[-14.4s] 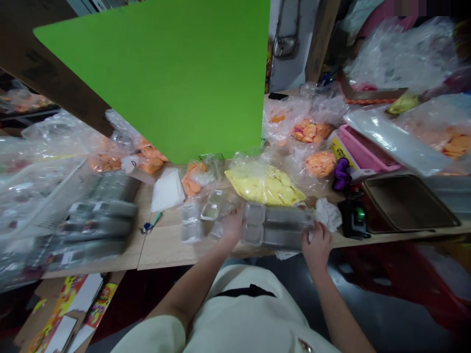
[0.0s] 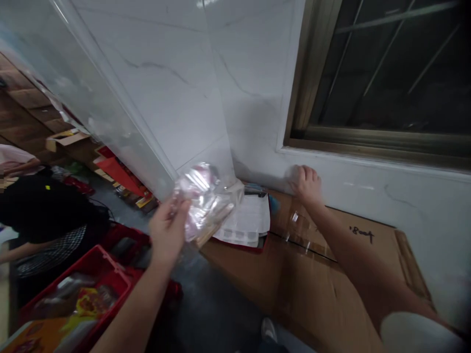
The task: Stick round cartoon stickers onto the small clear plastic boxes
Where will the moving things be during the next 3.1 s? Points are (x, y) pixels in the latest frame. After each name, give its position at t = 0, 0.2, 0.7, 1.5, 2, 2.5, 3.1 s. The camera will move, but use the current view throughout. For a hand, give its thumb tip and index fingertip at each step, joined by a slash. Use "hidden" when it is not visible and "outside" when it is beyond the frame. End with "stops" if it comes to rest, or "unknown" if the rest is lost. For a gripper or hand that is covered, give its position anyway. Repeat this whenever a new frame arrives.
clear plastic bag of supplies: (208, 202) (233, 195) (235, 203) (216, 191) (221, 185) (237, 204) (237, 198)
clear plastic clamshell box: (295, 180) (293, 179) (304, 221) (328, 244) (310, 255) (319, 260) (328, 243)
clear plastic clamshell box: hidden hidden hidden hidden (279, 208) (293, 215) (293, 215)
left hand: (188, 206)/(185, 197) (221, 213)/(227, 204) (222, 222)/(231, 213) (190, 197)/(193, 185) (210, 203)/(218, 195) (232, 233)/(244, 224) (224, 213)/(232, 205)
right hand: (294, 184)/(301, 170) (291, 180)/(298, 172) (300, 255)/(298, 241) (316, 265)/(312, 248) (288, 211)/(281, 210) (316, 253)/(315, 247) (251, 239)/(251, 240)

